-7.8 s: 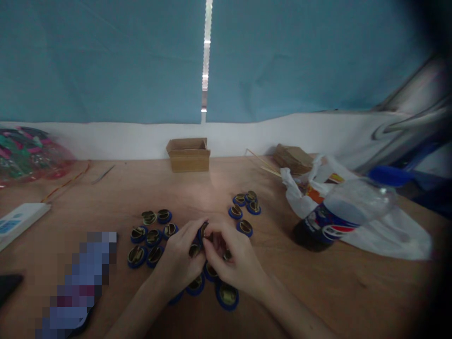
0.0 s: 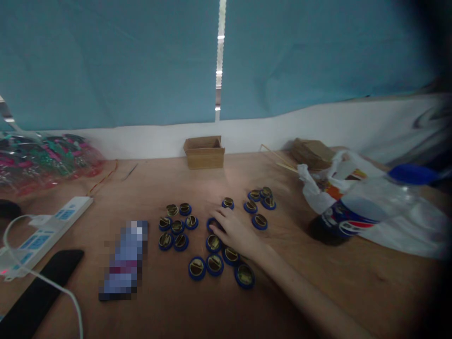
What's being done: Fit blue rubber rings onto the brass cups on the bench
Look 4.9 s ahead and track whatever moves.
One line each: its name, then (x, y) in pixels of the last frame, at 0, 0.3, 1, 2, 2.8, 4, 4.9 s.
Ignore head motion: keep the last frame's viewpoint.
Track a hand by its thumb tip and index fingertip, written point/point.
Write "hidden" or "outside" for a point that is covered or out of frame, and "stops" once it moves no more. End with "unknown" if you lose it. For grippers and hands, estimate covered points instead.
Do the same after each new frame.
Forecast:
brass cup: (172, 210) (172, 210) (172, 210) (171, 208) (171, 209) (221, 209) (222, 208)
blue rubber ring: (213, 224) (213, 224) (217, 203) (170, 207) (172, 208) (220, 207) (222, 209)
right hand: (213, 225)/(210, 219) (212, 227)/(211, 222) (223, 205)/(219, 204) (223, 214)/(218, 217) (225, 213)/(222, 216) (226, 212)/(220, 205) (229, 210)/(220, 205)

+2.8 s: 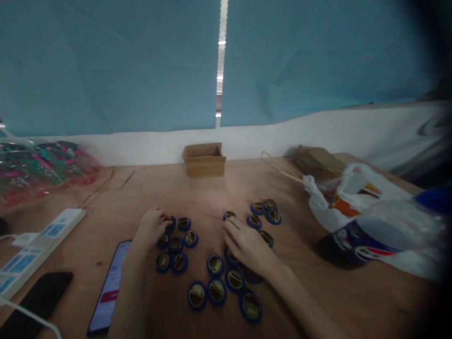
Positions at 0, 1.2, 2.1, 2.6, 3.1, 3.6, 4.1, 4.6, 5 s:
brass cup: (169, 224) (223, 230) (225, 230) (224, 230) (228, 232) stops
blue rubber ring: (169, 223) (222, 227) (224, 229) (224, 229) (225, 226) (226, 225) (229, 229) stops
left hand: (169, 218)/(170, 221) (217, 229)/(221, 230) (218, 228)/(217, 221) (217, 227)/(218, 224) (222, 232)/(224, 225) (224, 234)/(227, 225) (229, 237)/(232, 234) stops
right hand: (227, 232)/(224, 234) (228, 232)/(221, 223) (232, 231)/(222, 225) (230, 231)/(221, 223) (234, 224)/(227, 227) (235, 221)/(227, 225) (235, 220)/(227, 223) (234, 220)/(232, 231) (234, 219)/(233, 233)

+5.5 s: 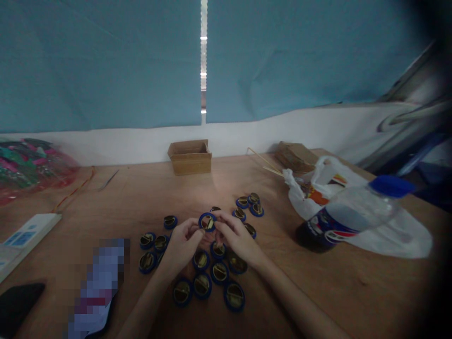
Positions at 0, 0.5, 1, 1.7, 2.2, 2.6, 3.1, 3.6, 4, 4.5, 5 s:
brass cup: (207, 222) (208, 221) (207, 225) (206, 223) (206, 228) (207, 229) (198, 231) (193, 222) (194, 225) (200, 230) (199, 228)
blue rubber ring: (207, 221) (208, 221) (207, 221) (206, 221) (207, 221) (209, 224) (198, 232) (193, 223) (194, 226) (201, 230) (201, 228)
brass cup: (237, 263) (237, 263) (237, 263) (237, 263) (237, 263) (237, 263) (237, 263) (237, 263) (237, 263) (236, 263) (232, 236)
blue rubber ring: hidden hidden hidden hidden hidden hidden hidden (237, 264) (237, 264) (235, 265) (230, 238)
left hand: (204, 232)/(210, 227) (206, 228)/(210, 218) (200, 221)/(208, 217) (198, 219)/(206, 219) (201, 220)/(207, 219) (203, 221)/(208, 221) (201, 221)/(197, 210) (202, 227)/(198, 214) (199, 230)/(195, 218) (201, 235)/(204, 216) (204, 232)/(202, 223)
right hand: (213, 221)/(206, 221) (217, 225)/(207, 214) (217, 227)/(207, 215) (215, 222)/(208, 217) (217, 228)/(206, 222) (217, 230)/(206, 222) (220, 224)/(210, 212) (229, 212)/(225, 214) (227, 216)/(223, 219) (247, 284)/(231, 258) (231, 248)/(227, 237)

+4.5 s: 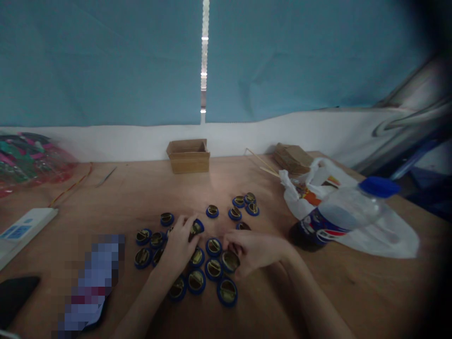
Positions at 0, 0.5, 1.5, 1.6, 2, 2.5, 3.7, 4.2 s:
brass cup: (230, 259) (227, 233) (209, 224) (209, 223) (207, 220) (206, 219) (206, 226) (204, 224)
blue rubber ring: (230, 261) (226, 235) (207, 220) (207, 218) (202, 219) stops
left hand: (197, 231)/(201, 214) (201, 229)/(198, 220) (208, 230)/(211, 217) (208, 228)/(208, 218) (204, 225)/(203, 218) (205, 224)/(202, 220) (209, 234)/(209, 217) (208, 234)/(208, 216)
right hand: (240, 280)/(226, 254) (226, 244)/(223, 234) (212, 215)/(207, 227) (212, 214)/(205, 223) (213, 224)/(207, 215) (212, 224)/(206, 215) (210, 223)/(212, 219) (208, 222)/(209, 219)

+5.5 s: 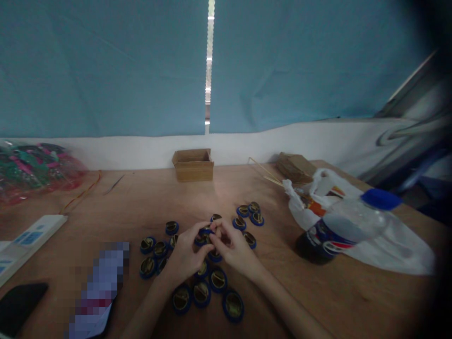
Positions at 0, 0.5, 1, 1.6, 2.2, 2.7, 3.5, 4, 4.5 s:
brass cup: (205, 233) (204, 231) (207, 230) (213, 235) (216, 225) (211, 232) (210, 233) (213, 234) (188, 221)
blue rubber ring: (205, 231) (203, 231) (205, 233) (202, 240) (193, 225) hidden hidden (200, 225) (200, 225)
left hand: (210, 244)/(213, 224) (208, 243)/(211, 224) (207, 237)/(205, 224) (204, 232)/(205, 231) (192, 225)/(190, 223) (204, 231)/(208, 222) (212, 242)/(213, 225) (216, 245)/(218, 227) (196, 225)/(190, 211)
right hand: (212, 234)/(211, 231) (212, 237)/(209, 234) (214, 226)/(212, 226) (214, 229)/(216, 232) (218, 225)/(223, 230) (206, 240)/(218, 238) (213, 233)/(221, 247) (215, 236)/(225, 247) (227, 221)/(234, 237)

